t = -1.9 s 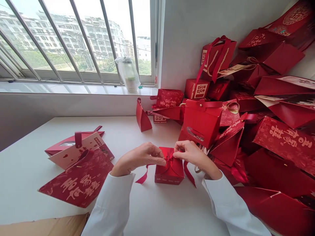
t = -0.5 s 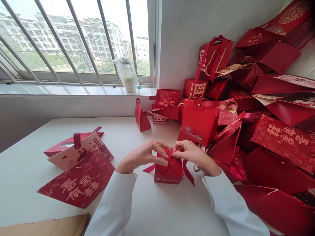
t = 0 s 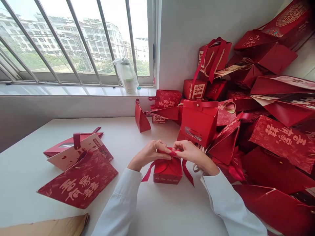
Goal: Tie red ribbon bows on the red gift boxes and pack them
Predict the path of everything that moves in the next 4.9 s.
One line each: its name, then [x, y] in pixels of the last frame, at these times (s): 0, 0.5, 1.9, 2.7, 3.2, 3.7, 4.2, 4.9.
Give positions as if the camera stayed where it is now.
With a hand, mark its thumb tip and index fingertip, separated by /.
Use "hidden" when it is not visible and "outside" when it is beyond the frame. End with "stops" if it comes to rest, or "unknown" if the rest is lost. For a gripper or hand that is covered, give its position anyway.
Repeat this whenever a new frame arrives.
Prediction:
red satin ribbon: [172, 154] [171, 152] [172, 152] [166, 151] [169, 150] [169, 151] [169, 151] [172, 152]
left hand: [173, 158]/[175, 158] [172, 158]/[174, 156] [172, 158]/[170, 156] [166, 151]/[164, 155] [170, 151]/[170, 154] [170, 150]/[170, 151] [169, 150]/[168, 146] [172, 154]/[172, 151]
right hand: [172, 154]/[175, 155] [174, 156]/[175, 156] [178, 148]/[180, 151] [171, 147]/[171, 153] [176, 153]/[172, 158] [175, 156]/[171, 162] [185, 170]/[173, 168] [180, 153]/[174, 152]

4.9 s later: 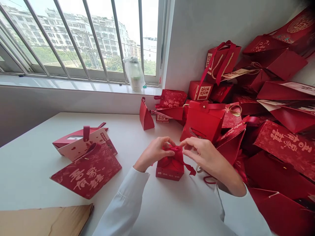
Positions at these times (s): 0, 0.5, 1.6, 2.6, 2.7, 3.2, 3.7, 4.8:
red satin ribbon: [176, 150] [175, 150] [172, 149] [169, 150] [169, 150] stops
left hand: [176, 152]/[176, 149] [175, 152]/[175, 152] [168, 147]/[171, 144] [162, 146]/[168, 144] [162, 145]/[167, 144] [167, 148]/[166, 145] [168, 151]/[169, 144] [162, 146]/[161, 140]
right hand: [184, 152]/[178, 150] [179, 145]/[181, 152] [174, 152]/[173, 155] [172, 151]/[169, 153] [172, 150]/[170, 153] [170, 150]/[171, 154] [171, 151]/[171, 154] [174, 148]/[177, 156]

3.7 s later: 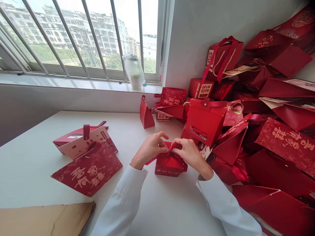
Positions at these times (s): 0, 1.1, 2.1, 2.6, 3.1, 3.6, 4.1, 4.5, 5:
left hand: [169, 149]/[170, 142] [163, 145]/[162, 138] [168, 144]/[161, 148] [164, 140]/[158, 145] [161, 147]/[157, 144] [164, 169]/[160, 172] [167, 153]/[164, 154] [167, 138]/[168, 134] [165, 142]/[170, 138]
right hand: [172, 149]/[172, 152] [175, 147]/[178, 154] stops

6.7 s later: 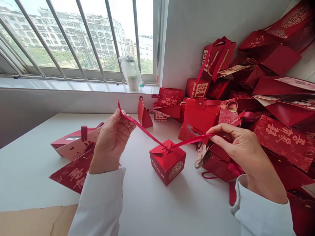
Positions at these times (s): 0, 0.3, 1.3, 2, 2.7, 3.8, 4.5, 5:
red satin ribbon: [167, 148] [167, 152] [168, 153] [170, 156] [169, 155] [170, 154] [175, 148] [175, 148]
right hand: [212, 137]/[207, 136] [207, 152]/[199, 152] [177, 151]/[177, 155] [178, 152]/[174, 148] [179, 152]/[174, 150] [179, 153]/[175, 152] [179, 152]/[176, 149] [181, 152]/[177, 146]

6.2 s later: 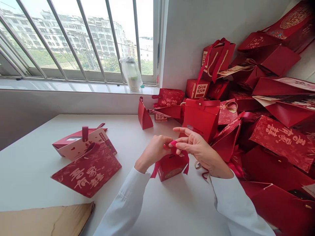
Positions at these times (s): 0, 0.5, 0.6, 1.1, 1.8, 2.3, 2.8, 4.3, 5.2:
left hand: [175, 150]/[174, 155] [175, 151]/[174, 153] [174, 151]/[172, 153] [175, 152]/[173, 153] [174, 152]/[172, 154] [178, 156]/[174, 152] [173, 148]/[176, 151] [174, 149]/[173, 150] [172, 149]/[171, 148]
right hand: [175, 143]/[174, 131] [182, 142]/[175, 135] [185, 141]/[178, 136] [194, 152]/[190, 153] [185, 152]/[180, 156] [179, 142]/[179, 147] [173, 147]/[172, 144] [175, 153]/[172, 151] [177, 152]/[175, 153]

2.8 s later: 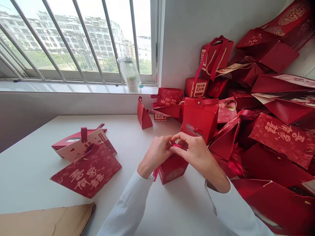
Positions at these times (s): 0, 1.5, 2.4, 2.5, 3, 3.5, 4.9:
red satin ribbon: [176, 146] [173, 148] [171, 149] [170, 149] [170, 148] [170, 150] [170, 151]
left hand: [173, 148]/[176, 150] [174, 148]/[173, 149] [172, 148]/[171, 147] [170, 147]/[169, 146] [166, 149]/[166, 156] [169, 151]/[169, 154] [170, 151]/[166, 154]
right hand: [173, 146]/[171, 143] [175, 152]/[171, 151] [177, 151]/[175, 153] [177, 151]/[175, 152] [176, 152]/[173, 154] [176, 151]/[174, 152] [173, 147]/[173, 151]

